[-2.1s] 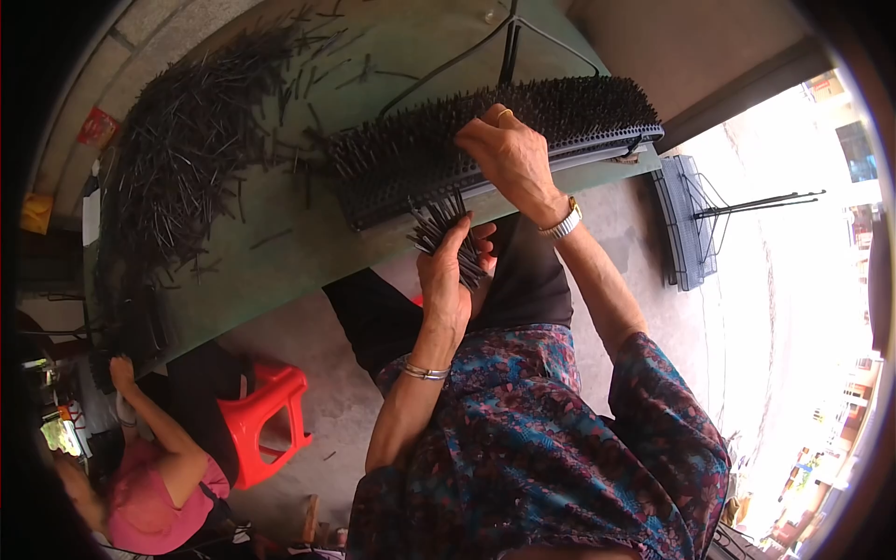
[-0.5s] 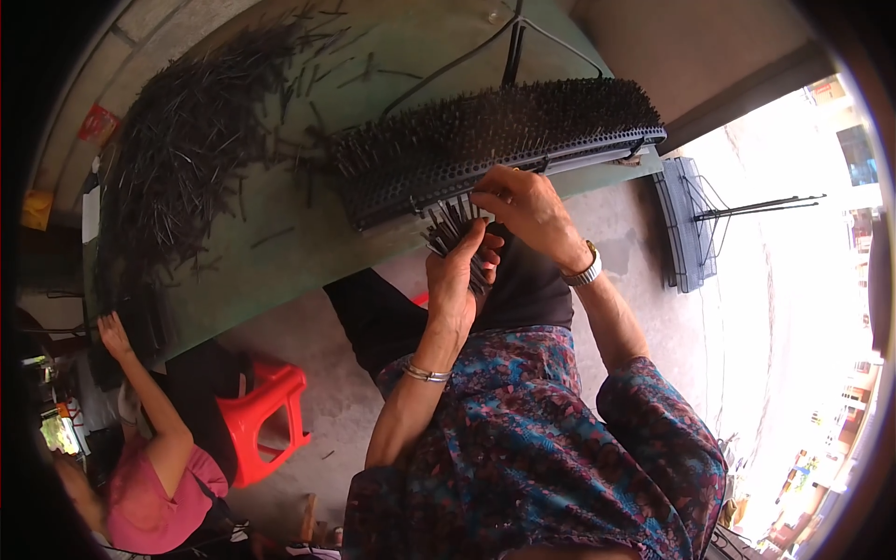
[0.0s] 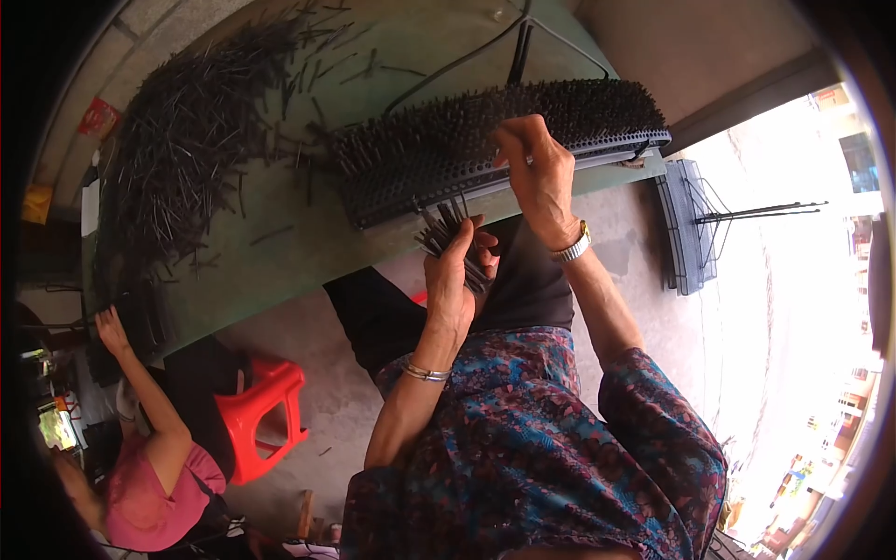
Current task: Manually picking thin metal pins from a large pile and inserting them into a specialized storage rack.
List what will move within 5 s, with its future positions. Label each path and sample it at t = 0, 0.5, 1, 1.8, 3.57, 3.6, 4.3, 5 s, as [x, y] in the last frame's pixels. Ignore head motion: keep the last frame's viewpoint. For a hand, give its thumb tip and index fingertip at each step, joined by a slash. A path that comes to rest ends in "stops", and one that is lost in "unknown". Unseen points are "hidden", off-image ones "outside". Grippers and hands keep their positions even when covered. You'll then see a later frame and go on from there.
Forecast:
bundle of thin dark metal pins: [452, 238] [449, 241] [453, 242] [452, 241] [446, 241] [445, 241] [435, 224] [425, 227]
left hand: [468, 217]/[480, 219] [466, 222]/[477, 228] [471, 222]/[481, 228] [470, 221]/[482, 221] [468, 220]/[477, 219] [466, 220]/[475, 219] [440, 205]/[451, 206] [437, 208]/[451, 210]
right hand: [506, 134]/[505, 132] [488, 144]/[489, 138] [488, 147]/[487, 137] [508, 128]/[518, 129] [467, 198]/[467, 200] [466, 197]/[465, 198] [462, 116]/[464, 115] [443, 127]/[444, 117]

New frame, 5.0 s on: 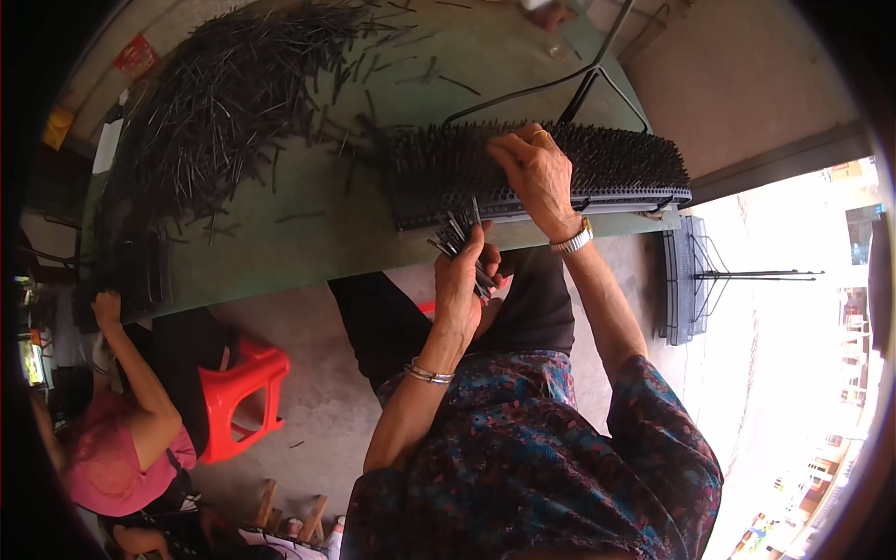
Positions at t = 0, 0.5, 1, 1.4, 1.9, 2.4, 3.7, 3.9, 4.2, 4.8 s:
bundle of thin dark metal pins: [462, 241] [464, 245] [467, 248] [465, 243] [468, 247] [467, 250] [463, 248] [462, 249] [464, 251] [473, 259]
right hand: [497, 149]/[500, 140] [494, 205]/[486, 200] [506, 203]/[500, 202] [543, 164]/[543, 161] [530, 164]/[531, 162] [503, 168]/[502, 152] [544, 173]/[543, 170] [524, 171]/[522, 168] [515, 175]/[516, 171] [515, 167]/[518, 162]

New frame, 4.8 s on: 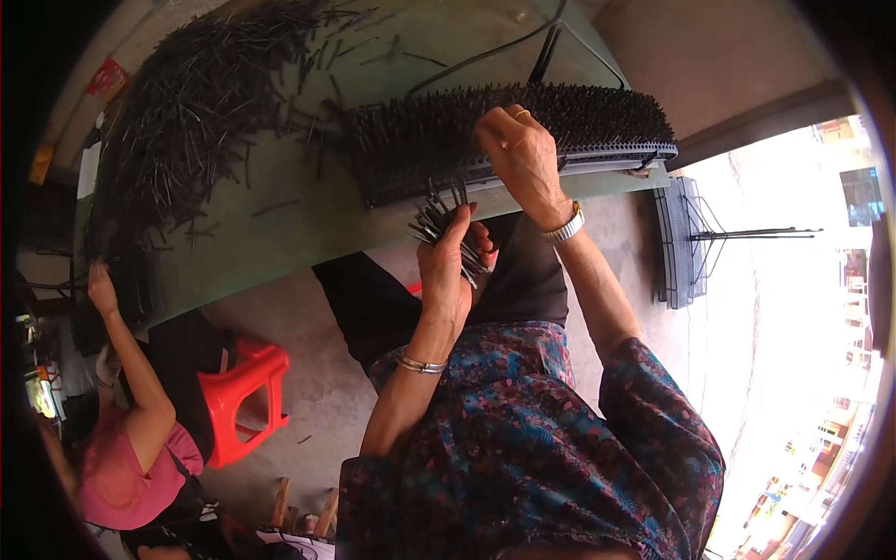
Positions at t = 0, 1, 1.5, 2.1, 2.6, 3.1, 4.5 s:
bundle of thin dark metal pins: [448, 230] [446, 231] [441, 231] [435, 219] [434, 218] [430, 221] [449, 214]
left hand: [465, 205]/[476, 209] [465, 208]/[476, 211] [466, 211]/[478, 213] [441, 194]/[455, 194] [447, 198]/[463, 204] [445, 201]/[463, 205] [472, 200]/[483, 203]
right hand: [483, 131]/[486, 126] [490, 154]/[492, 133] [476, 187]/[475, 187] [477, 108]/[479, 106] [452, 113]/[455, 109] [452, 125]/[449, 118] [477, 177]/[480, 179]

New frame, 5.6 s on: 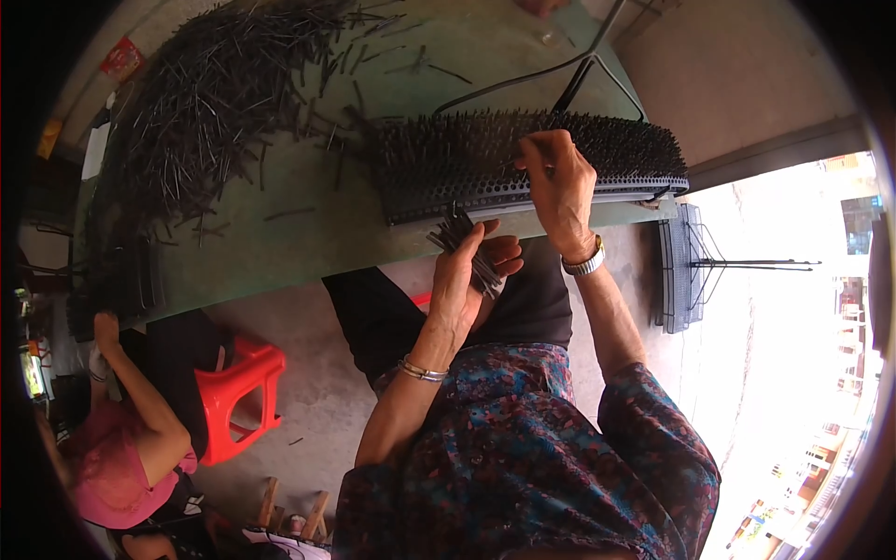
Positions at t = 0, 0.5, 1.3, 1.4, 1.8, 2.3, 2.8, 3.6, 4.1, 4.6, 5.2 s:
bundle of thin dark metal pins: [463, 242] [460, 246] [455, 252] [454, 252] [457, 250] [460, 251] [466, 252] [457, 253] [461, 252] [460, 253] [445, 240]
left hand: [476, 224]/[496, 225] [472, 229]/[490, 228] [469, 231]/[486, 234] [470, 233]/[486, 235] [471, 232]/[486, 233] [476, 231]/[492, 233] [485, 236]/[501, 243] [476, 240]/[489, 244] [479, 235]/[491, 240] [481, 237]/[496, 241] [461, 219]/[476, 224]
right hand: [527, 144]/[534, 140] [520, 150]/[526, 149] [495, 151]/[500, 147] [496, 151]/[501, 147] [496, 148]/[503, 148] [499, 151]/[499, 142] [494, 211]/[489, 200] [516, 158]/[516, 155] [506, 171]/[507, 160] [490, 212]/[489, 213] [510, 139]/[513, 139]

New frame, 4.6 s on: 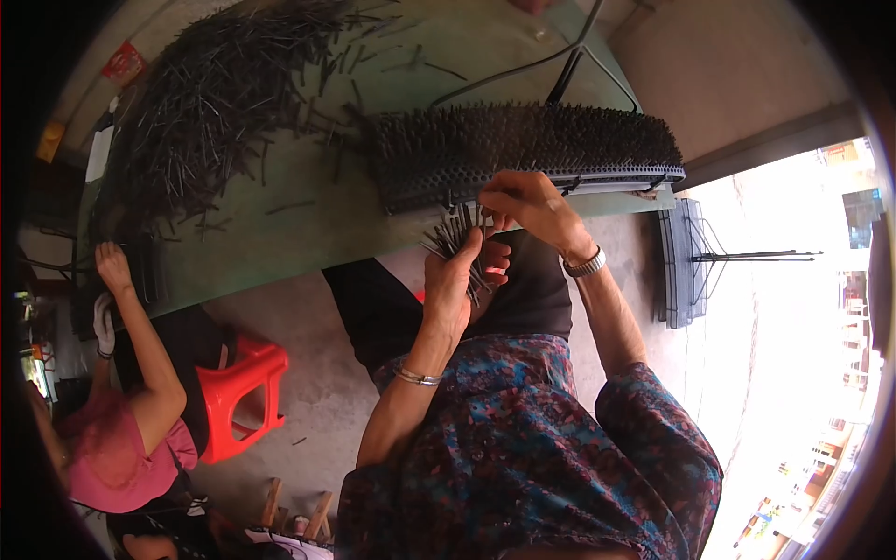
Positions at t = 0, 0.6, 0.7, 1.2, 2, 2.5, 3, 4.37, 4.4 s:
bundle of thin dark metal pins: [456, 241] [442, 229] [442, 227] [434, 230] [435, 233] [434, 233] [440, 233] [446, 222] [445, 222]
left hand: [477, 225]/[493, 229] [457, 208]/[473, 214] [460, 205]/[474, 206] [449, 212]/[464, 215] [454, 211]/[468, 217] [455, 211]/[468, 216] [465, 211]/[478, 214] [464, 202]/[474, 202] [462, 204]/[473, 202]
right hand: [486, 200]/[485, 202] [504, 128]/[506, 128] [498, 124]/[502, 124] [486, 127]/[490, 127] [469, 128]/[475, 124] [472, 146]/[474, 131] [472, 189]/[470, 192] [505, 135]/[507, 137] [503, 136]/[506, 138]

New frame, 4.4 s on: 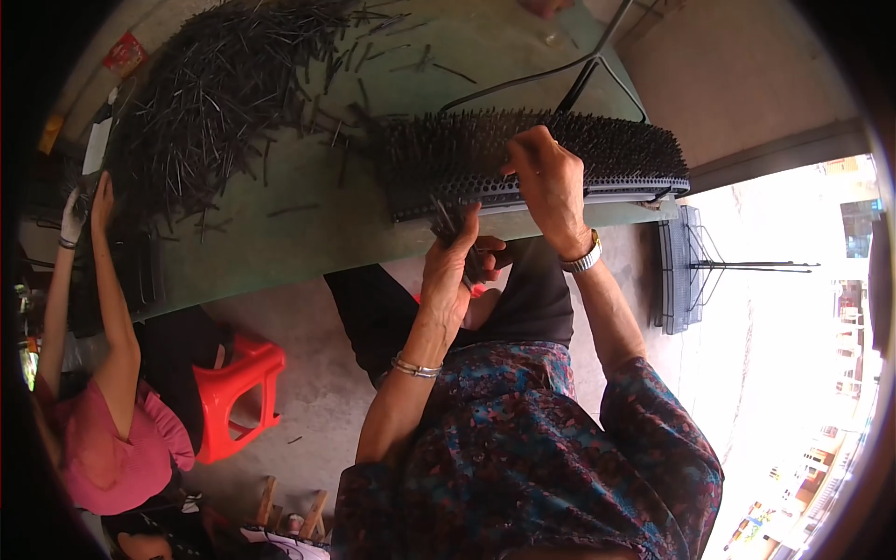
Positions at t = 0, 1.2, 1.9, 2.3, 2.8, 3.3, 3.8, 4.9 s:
left hand: [471, 213]/[481, 211] [462, 224]/[478, 229] [464, 225]/[474, 232] [470, 223]/[482, 226] [465, 214]/[478, 225] [486, 223]/[496, 234] [470, 224]/[482, 241] [466, 226]/[471, 227]
right hand: [515, 146]/[518, 148] [496, 154]/[495, 147] [532, 172]/[533, 169] [538, 156]/[534, 154] [501, 168]/[504, 158] [491, 195]/[485, 192] [481, 190]/[479, 194] [480, 194]/[478, 196]

